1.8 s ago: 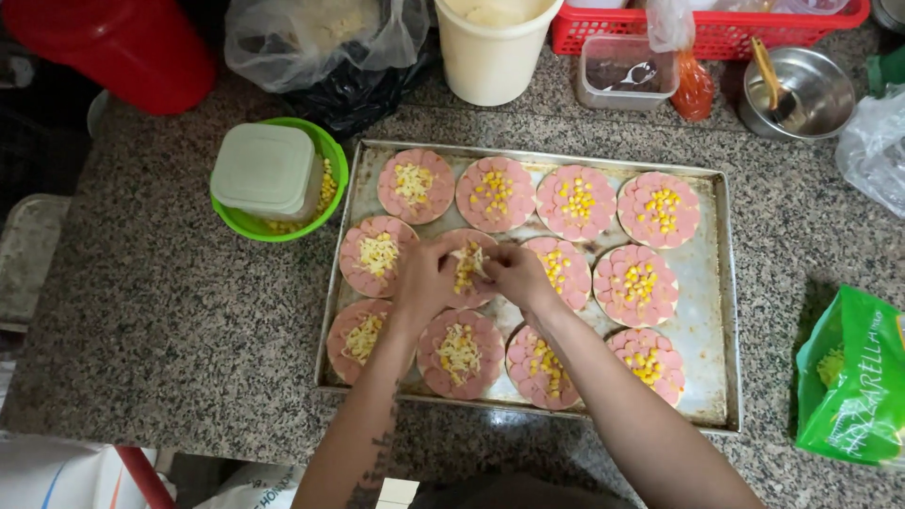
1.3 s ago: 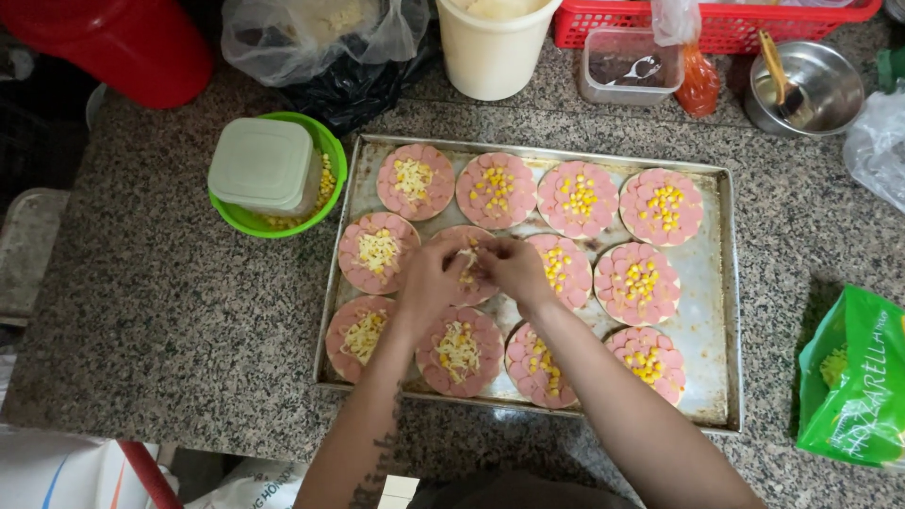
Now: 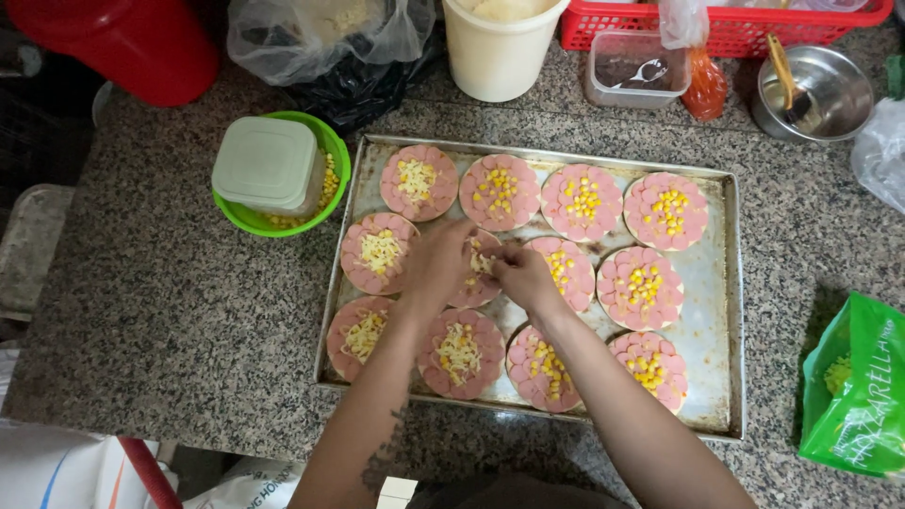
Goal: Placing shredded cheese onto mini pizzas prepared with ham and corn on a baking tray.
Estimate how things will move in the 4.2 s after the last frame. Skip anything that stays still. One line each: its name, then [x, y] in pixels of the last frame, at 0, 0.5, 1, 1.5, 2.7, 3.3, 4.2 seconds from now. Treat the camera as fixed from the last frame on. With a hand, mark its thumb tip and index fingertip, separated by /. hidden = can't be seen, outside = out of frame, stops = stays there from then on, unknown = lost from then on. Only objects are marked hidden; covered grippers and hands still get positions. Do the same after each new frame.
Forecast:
handful of shredded cheese: [482, 262] [471, 258] [470, 261] [476, 266] [489, 264] [478, 243] [538, 264]
left hand: [468, 248]/[477, 237] [465, 274]/[488, 249] [457, 261]/[460, 263] [453, 273]/[454, 277] [471, 275]/[469, 273] [467, 246]/[466, 233] [452, 267]/[461, 253]
right hand: [487, 267]/[483, 257] [473, 255]/[479, 250] [476, 265]/[475, 259] [483, 267]/[482, 260] [493, 249]/[492, 245] [481, 233]/[482, 223] [534, 239]/[527, 232]

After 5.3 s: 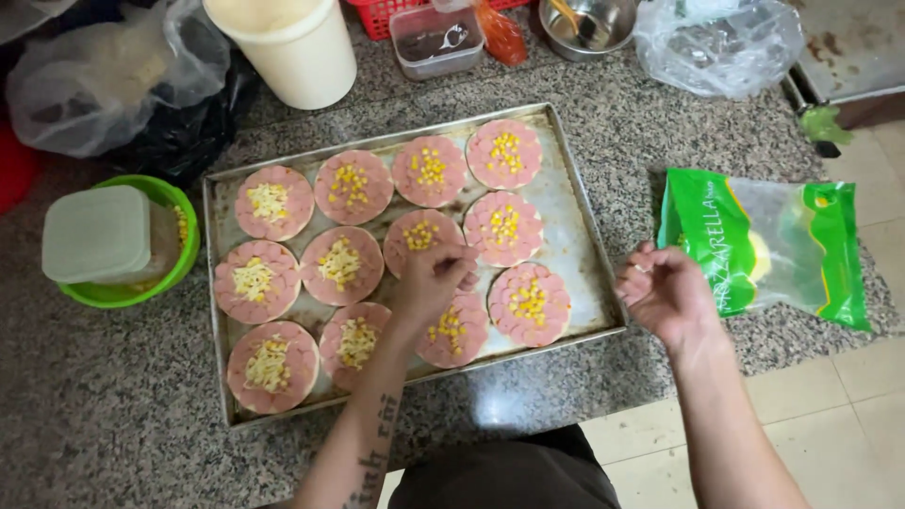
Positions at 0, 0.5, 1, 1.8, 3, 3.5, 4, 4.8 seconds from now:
handful of shredded cheese: [639, 271] [466, 256] [354, 192] [343, 170] hidden hidden hidden hidden
left hand: [469, 262]/[473, 254] [434, 261]/[437, 254] [359, 200]/[355, 186] [330, 177]/[341, 165] [336, 212]/[332, 158] [356, 213]/[365, 153] [330, 202]/[332, 151] [346, 208]/[357, 144]
right hand: [650, 258]/[650, 246] [468, 237]/[463, 232] [350, 179]/[348, 175] [349, 141]/[338, 147] [389, 134]/[354, 152] [384, 127]/[339, 150] [392, 127]/[354, 154] [366, 109]/[332, 134]

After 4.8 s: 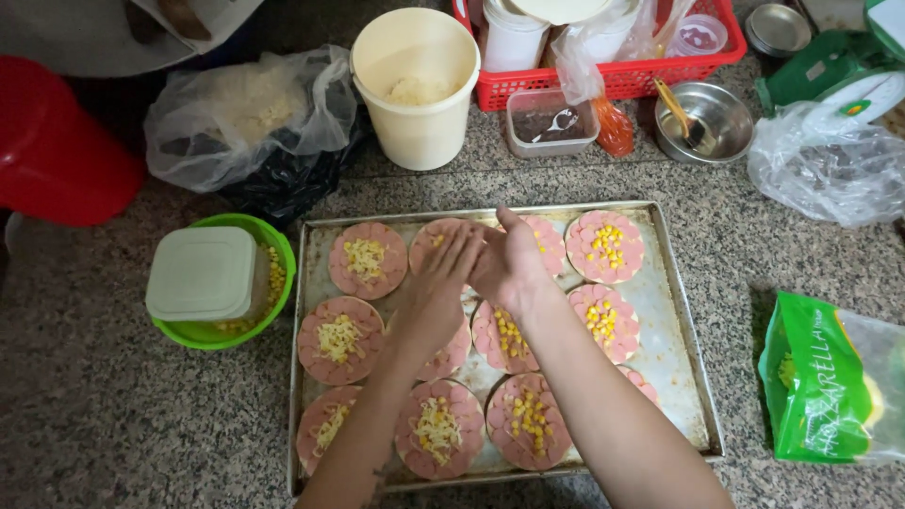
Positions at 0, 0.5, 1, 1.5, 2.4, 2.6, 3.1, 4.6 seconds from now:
green mozzarella bag: [844, 382] [844, 382] [860, 384] [852, 382] [838, 382] [832, 381] [822, 380] [840, 381]
handful of shredded cheese: hidden hidden hidden hidden [770, 366] [769, 367] [763, 351] [768, 344]
left hand: [452, 290]/[479, 231] [490, 291]/[490, 250] [775, 365]/[767, 342] [809, 383]/[786, 359] [780, 376]/[771, 364] [781, 376]/[770, 366] [775, 359]/[761, 347] [776, 344]/[760, 328]
right hand: [497, 199]/[452, 215] [752, 269]/[758, 265] [821, 380]/[838, 342] [833, 385]/[830, 371] [793, 394]/[788, 369] [790, 388]/[791, 374] [784, 388]/[796, 374] [791, 343]/[776, 338]

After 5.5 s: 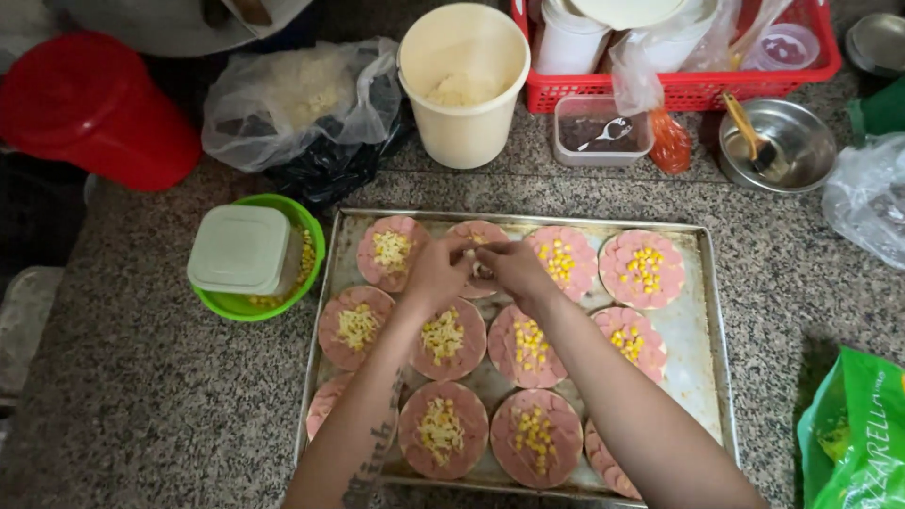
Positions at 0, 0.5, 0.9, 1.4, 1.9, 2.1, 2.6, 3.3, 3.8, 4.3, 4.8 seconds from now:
handful of shredded cheese: [477, 262] [474, 260] [473, 256] [477, 255] [478, 255] [476, 256] [481, 256] [481, 259] [486, 247] [480, 249] [494, 247]
left hand: [470, 260]/[479, 249] [469, 253]/[476, 249] [463, 250]/[469, 243] [465, 257]/[468, 247] [474, 255]/[479, 249] [466, 251]/[469, 248] [457, 246]/[461, 240] [474, 253]/[483, 245] [472, 268]/[480, 260] [459, 257]/[471, 248] [466, 249]/[467, 249]
right hand: [475, 249]/[478, 248] [475, 247]/[479, 247] [481, 255]/[486, 256] [485, 254]/[488, 253] [481, 245]/[483, 249] [479, 248]/[482, 256] [480, 266]/[485, 254] [483, 247]/[481, 248] [498, 243]/[487, 238] [496, 238]/[486, 237] [486, 223]/[484, 230]

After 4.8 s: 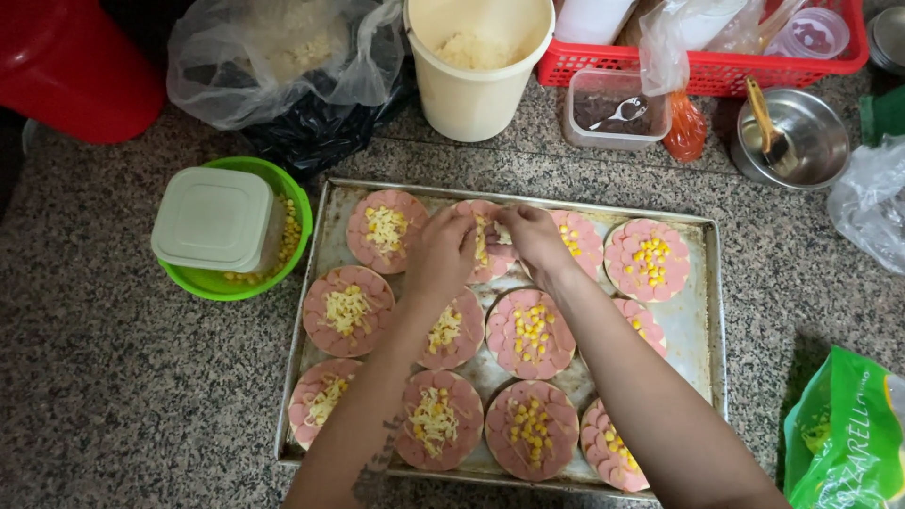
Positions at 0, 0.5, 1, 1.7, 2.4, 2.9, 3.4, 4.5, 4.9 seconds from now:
handful of shredded cheese: [501, 235] [488, 237] [485, 238] [506, 232] [497, 228] [501, 230] [524, 240] [496, 302] [528, 329]
left hand: [472, 236]/[473, 236] [487, 237]/[486, 232] [476, 232]/[477, 228] [459, 237]/[466, 232] [461, 227]/[473, 222] [471, 217]/[476, 215] [488, 228]/[486, 230] [493, 318]/[498, 306] [526, 337]/[528, 334]
right hand: [494, 209]/[491, 215] [483, 225]/[481, 222] [488, 218]/[485, 220] [503, 221]/[491, 218] [502, 223]/[497, 217] [498, 213]/[495, 212] [532, 220]/[516, 220] [494, 309]/[489, 290] [540, 335]/[535, 327]

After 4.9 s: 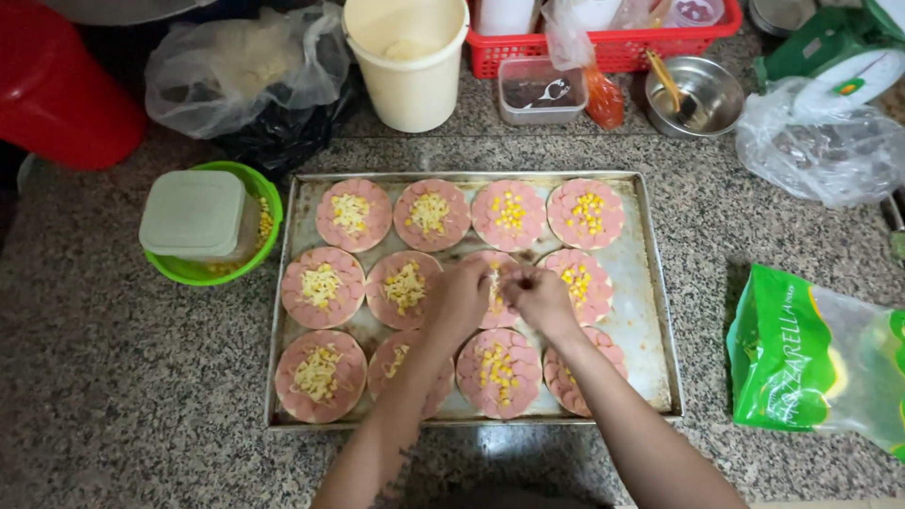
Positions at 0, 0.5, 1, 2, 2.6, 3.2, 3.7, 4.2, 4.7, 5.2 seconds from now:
green mozzarella bag: [829, 358] [829, 358] [829, 358] [829, 358] [829, 358] [801, 355] [814, 361] [810, 368] [807, 370] [795, 365]
handful of shredded cheese: hidden hidden hidden hidden hidden hidden hidden hidden [757, 332] [792, 332]
left hand: [487, 282]/[490, 281] [484, 284]/[483, 288] [480, 289]/[503, 261] [483, 314]/[493, 265] [548, 325]/[542, 291] [812, 366]/[798, 345] [808, 359]/[796, 348] [797, 359]/[782, 343] [769, 338]/[755, 332] [800, 334]/[784, 320]
right hand: [507, 289]/[502, 284] [519, 285]/[504, 271] [537, 252]/[512, 266] [552, 262]/[515, 269] [689, 285]/[709, 261] [818, 362]/[822, 361] [881, 367]/[889, 381] [846, 358]/[841, 371] [841, 358]/[822, 367] [816, 353]/[806, 345]

